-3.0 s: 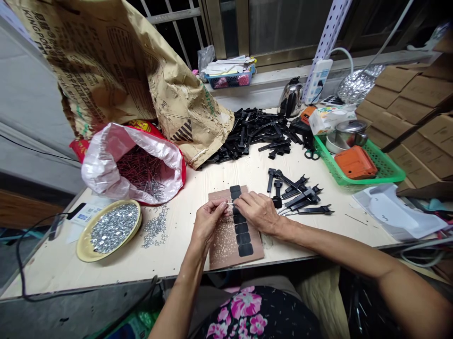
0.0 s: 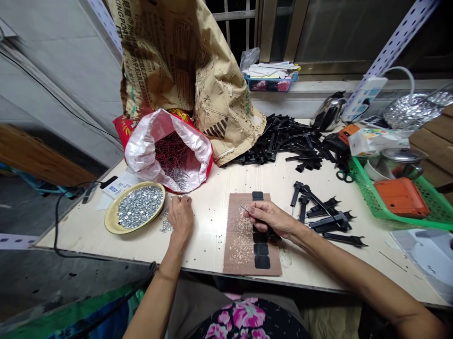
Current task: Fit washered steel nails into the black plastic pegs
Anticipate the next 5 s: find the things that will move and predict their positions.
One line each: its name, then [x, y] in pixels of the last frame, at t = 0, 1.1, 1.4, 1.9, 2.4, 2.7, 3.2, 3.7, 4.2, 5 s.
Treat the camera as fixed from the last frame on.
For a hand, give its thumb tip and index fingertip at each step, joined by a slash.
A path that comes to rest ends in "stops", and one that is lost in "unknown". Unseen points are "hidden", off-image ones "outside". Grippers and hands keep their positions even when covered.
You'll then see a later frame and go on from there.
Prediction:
black plastic peg with a steel nail: [268, 227] [268, 230] [263, 220] [265, 214] [272, 215] [275, 213] [273, 213] [271, 215] stops
small steel washer: hidden hidden [195, 203] [229, 205] [235, 207] [237, 205] [238, 207] [238, 208] hidden hidden
left hand: [189, 200]/[190, 200] [191, 204]/[192, 202] [197, 202]/[198, 202] [232, 204]/[231, 203] [236, 208]/[234, 203] [238, 207]/[236, 202] [239, 209]/[239, 205] [239, 210]/[239, 206] [238, 209]/[235, 208] [241, 211]/[240, 210]
right hand: [249, 210]/[247, 218] [251, 208]/[248, 216] [245, 211]/[243, 216] [242, 209]/[233, 203] [247, 211]/[244, 209] [249, 209]/[248, 210] [248, 210]/[247, 208] [248, 211]/[245, 210] [245, 214]/[244, 209] [250, 214]/[247, 212]

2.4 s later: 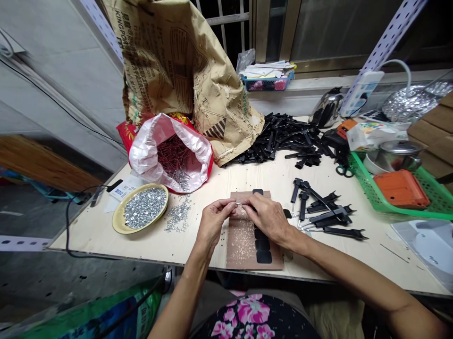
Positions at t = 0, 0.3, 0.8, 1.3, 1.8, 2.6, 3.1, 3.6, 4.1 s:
left hand: [236, 205]/[235, 201] [238, 204]/[236, 200] [239, 206]/[239, 202] [239, 207]/[239, 203] [238, 206]/[235, 205] [241, 208]/[240, 207] [251, 223]/[248, 206] stops
right hand: [246, 207]/[244, 206] [249, 205]/[248, 207] [247, 207]/[247, 205] [248, 208]/[245, 207] [245, 211]/[245, 206] [250, 211]/[247, 209] [271, 194]/[272, 194] [274, 209]/[275, 214] [271, 206]/[272, 210]

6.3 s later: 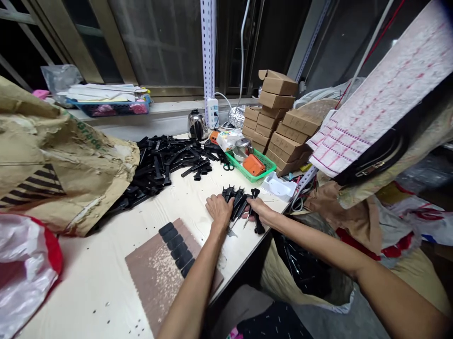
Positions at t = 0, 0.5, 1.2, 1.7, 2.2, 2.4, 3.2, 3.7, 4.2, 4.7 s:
bunch of black pegs fitted with nails: [239, 203] [233, 196] [322, 245] [304, 245] hidden hidden hidden hidden hidden hidden
large bunch of black plastic pegs: hidden hidden hidden hidden hidden hidden [144, 231] [93, 254] [110, 246] [90, 252]
left hand: [231, 198]/[222, 197] [227, 190]/[226, 192] [324, 241]/[320, 234] [312, 272]/[312, 262] [188, 269]/[194, 257] [146, 270]/[154, 259] [130, 249]/[121, 224] [114, 242]/[119, 237] [114, 240]/[124, 231] [122, 241]/[119, 247]
right hand: [247, 198]/[247, 202] [227, 189]/[229, 191] [321, 233]/[316, 233] [304, 226]/[307, 220] [188, 204]/[183, 205] [147, 200]/[144, 197] [141, 235]/[135, 231] [162, 180]/[155, 183] [131, 241]/[135, 235] [143, 183]/[153, 190]

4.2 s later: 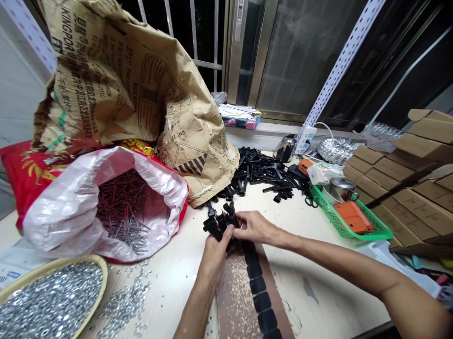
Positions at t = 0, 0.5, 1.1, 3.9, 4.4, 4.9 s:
large bunch of black plastic pegs: [222, 225] [213, 223] [206, 226] hidden outside outside
handful of steel nails: hidden hidden hidden [146, 243] [152, 256] [152, 248]
left hand: [233, 225]/[231, 218] [234, 228]/[226, 230] [225, 225]/[220, 221] unknown
right hand: [234, 230]/[236, 225] [241, 181]/[245, 190] [251, 192]/[253, 192] [132, 222]/[135, 215] [166, 274]/[171, 265] [207, 270]/[202, 275]

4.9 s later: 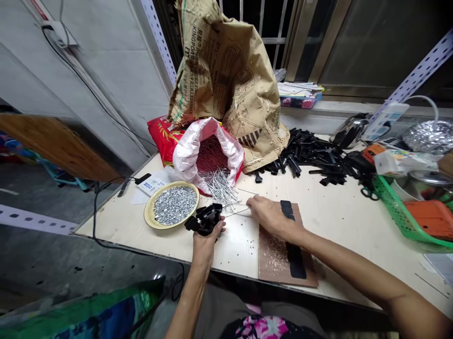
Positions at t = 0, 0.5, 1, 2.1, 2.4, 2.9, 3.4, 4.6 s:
large bunch of black plastic pegs: [205, 220] [220, 212] [219, 206] [214, 204] [215, 204] [228, 204] [216, 202] [219, 201]
left hand: [223, 223]/[219, 216] [237, 217]/[232, 210] [238, 210]/[236, 205] [232, 207]/[230, 204] [230, 208]/[224, 203] [238, 209]/[235, 209] [232, 207]/[228, 203] [233, 205]/[227, 202]
right hand: [253, 205]/[249, 208] [248, 189]/[244, 194] [252, 185]/[252, 188] [245, 199]/[246, 203] [254, 189]/[252, 194] [242, 183]/[238, 182] [238, 200]/[238, 201] [235, 198]/[236, 200]

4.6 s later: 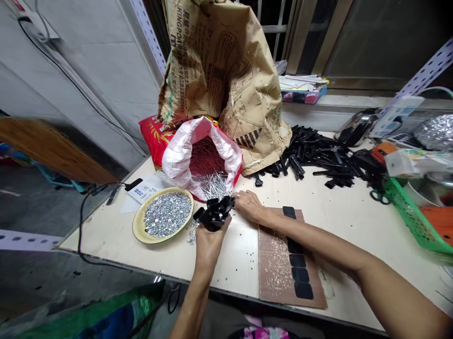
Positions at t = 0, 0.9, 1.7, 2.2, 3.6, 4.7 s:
large bunch of black plastic pegs: [214, 213] [225, 212] [242, 173] [237, 175] [275, 172] [290, 195]
left hand: [231, 217]/[224, 213] [239, 218]/[232, 220] [243, 176]/[234, 175] [240, 172]/[244, 169] unknown
right hand: [234, 205]/[235, 208] [220, 200]/[217, 193] [246, 178]/[244, 169] [239, 180]/[238, 166] [287, 168]/[281, 168] [305, 166]/[302, 165]

